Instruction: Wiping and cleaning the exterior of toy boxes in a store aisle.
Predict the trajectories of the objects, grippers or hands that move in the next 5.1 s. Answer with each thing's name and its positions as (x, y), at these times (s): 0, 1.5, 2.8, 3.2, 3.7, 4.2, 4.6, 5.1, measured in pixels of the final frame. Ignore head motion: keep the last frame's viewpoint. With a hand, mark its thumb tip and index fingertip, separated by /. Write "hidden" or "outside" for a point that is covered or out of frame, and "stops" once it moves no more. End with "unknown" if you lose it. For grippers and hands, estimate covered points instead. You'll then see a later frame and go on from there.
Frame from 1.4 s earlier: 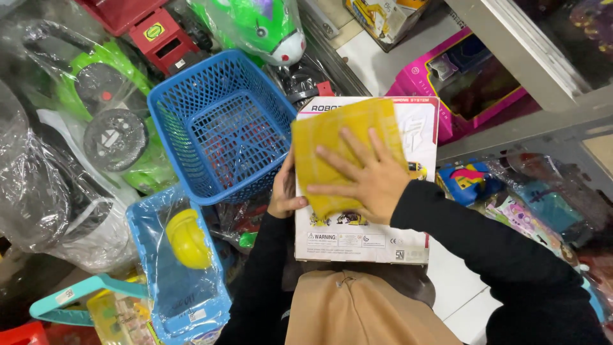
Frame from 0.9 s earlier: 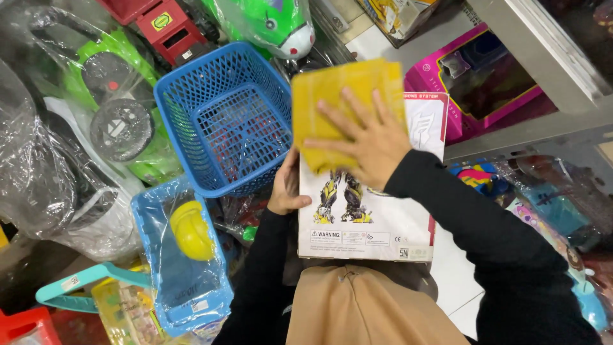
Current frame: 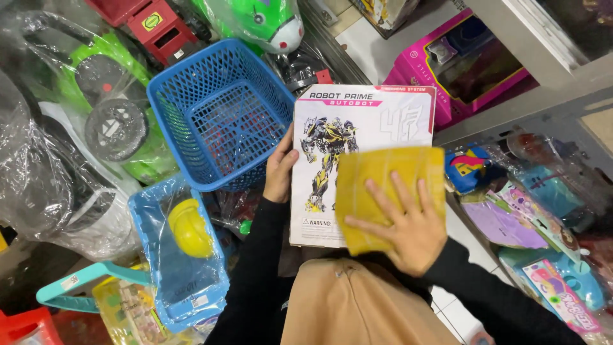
robot toy box: (362, 168) (361, 172) (366, 167) (366, 168) (360, 179) (445, 187) (426, 183) (373, 174)
folded yellow cloth: (391, 198) (368, 97) (360, 199) (429, 181) (407, 170) (559, 173) (535, 170) (441, 126)
left hand: (297, 150)/(296, 122) (303, 180)/(296, 128) (298, 157)/(288, 119) (302, 169)/(290, 132) (313, 186)/(326, 148) (377, 192)/(364, 151) (347, 206)/(334, 151) (324, 209)/(304, 165)
right hand: (382, 249)/(342, 215) (349, 152)/(315, 115) (364, 252)/(319, 233) (406, 237)/(384, 198) (396, 217)/(399, 170) (515, 212)/(520, 189) (515, 189)/(490, 179) (435, 163)/(438, 125)

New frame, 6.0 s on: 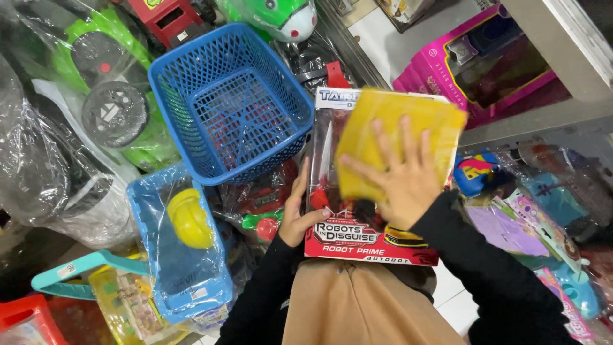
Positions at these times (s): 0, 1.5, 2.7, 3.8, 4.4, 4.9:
robot toy box: (378, 176) (379, 173) (393, 175) (388, 181) stops
folded yellow cloth: (398, 146) (446, 165) (380, 194) (427, 133) (402, 208) (404, 244)
left hand: (327, 215)/(307, 160) (321, 204)/(307, 160) (331, 242)/(318, 164) (330, 243)/(312, 170) (326, 235)/(310, 171) (323, 225)/(309, 168)
right hand: (385, 189)/(354, 146) (409, 216)/(397, 172) (369, 230)/(344, 195) (387, 187)/(362, 145) (394, 247)/(366, 205) (401, 280)/(363, 246)

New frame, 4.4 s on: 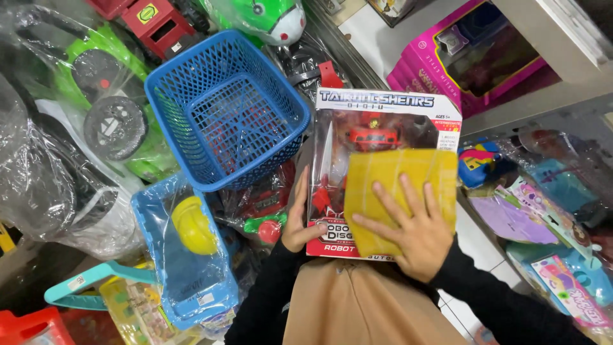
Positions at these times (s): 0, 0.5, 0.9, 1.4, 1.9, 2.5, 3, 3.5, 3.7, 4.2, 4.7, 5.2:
folded yellow cloth: (400, 201) (406, 237) (413, 235) (419, 191) (442, 126) (383, 115) (348, 152) (376, 194) (440, 142) (434, 184) (411, 235) (413, 189)
left hand: (327, 233)/(308, 171) (324, 223)/(307, 168) (322, 224)/(307, 168) (324, 226)/(309, 169) (326, 225)/(309, 169) (324, 222)/(309, 168) (320, 217)/(309, 174) (321, 214)/(306, 168) stops
right hand: (396, 241)/(364, 201) (406, 274)/(365, 242) (415, 271)/(374, 241) (412, 228)/(375, 197) (396, 178)/(376, 135) (355, 171)/(324, 133) (351, 197)/(304, 167) (378, 236)/(339, 200) (400, 204)/(380, 161) (405, 239)/(376, 197) (404, 271)/(378, 238) (396, 227)/(368, 192)

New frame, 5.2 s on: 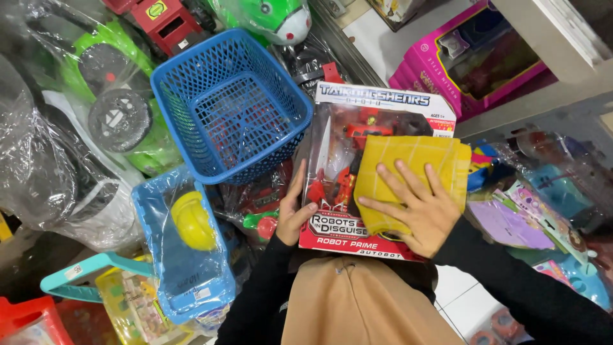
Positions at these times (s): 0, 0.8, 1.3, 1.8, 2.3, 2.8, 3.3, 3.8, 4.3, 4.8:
folded yellow cloth: (412, 186) (355, 135) (339, 175) (364, 194) (380, 190) (385, 214) (361, 211) (378, 215) (427, 209) (419, 195)
left hand: (316, 206)/(306, 164) (317, 206)/(309, 170) (299, 198)/(311, 182) (312, 203)/(309, 165) (312, 203)/(300, 158) (319, 166)/(305, 124) (317, 159)/(308, 120) (314, 163)/(309, 126) (325, 195)/(308, 140) (322, 203)/(305, 160)
right hand: (394, 224)/(367, 188) (344, 190)/(308, 160) (348, 221)/(295, 197) (360, 242)/(325, 211) (346, 240)/(326, 200) (380, 262)/(338, 229) (354, 256)/(313, 227) (371, 262)/(332, 232) (391, 252)/(371, 215) (379, 240)/(364, 205)

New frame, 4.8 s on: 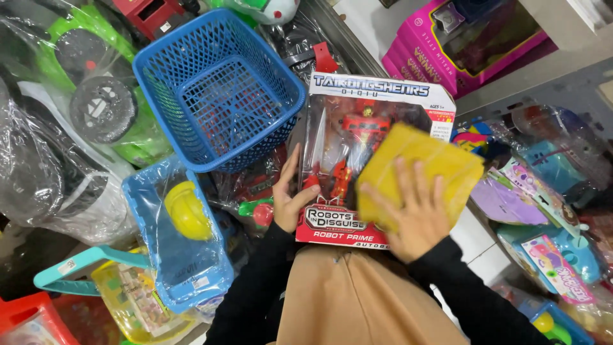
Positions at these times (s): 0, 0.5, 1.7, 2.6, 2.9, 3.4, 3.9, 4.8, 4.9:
folded yellow cloth: (418, 179) (394, 167) (378, 140) (387, 223) (353, 215) (341, 199) (364, 126) (420, 129) (390, 185)
left hand: (319, 190)/(299, 147) (319, 193)/(303, 151) (317, 195)/(301, 154) (311, 190)/(298, 150) (297, 182)/(296, 153) (295, 185)/(297, 159) (308, 203)/(299, 163) (312, 201)/(295, 154) (312, 200)/(295, 154)
right hand: (377, 227)/(362, 191) (380, 203)/(347, 164) (372, 184)/(330, 149) (372, 266)/(346, 235) (352, 258)/(317, 225) (329, 248)/(294, 227) (333, 184)/(306, 144) (383, 180)/(366, 135) (381, 223)/(350, 180)

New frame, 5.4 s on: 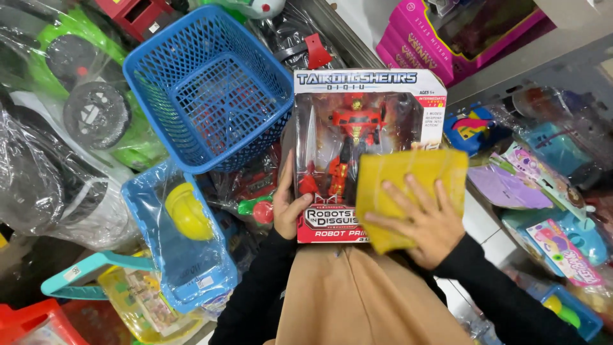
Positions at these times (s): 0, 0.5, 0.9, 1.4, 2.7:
robot toy box: (370, 156) (375, 157) (373, 160) (372, 162) (353, 140)
folded yellow cloth: (410, 198) (410, 136) (357, 117) (431, 97) (492, 22)
left hand: (309, 196)/(293, 151) (324, 227)/(297, 156) (323, 230)/(300, 163) (321, 222)/(297, 160) (297, 202)/(259, 148)
right hand: (402, 236)/(372, 205) (377, 200)/(343, 160) (347, 173)/(305, 139) (386, 153)/(375, 108) (442, 59)/(449, 22)

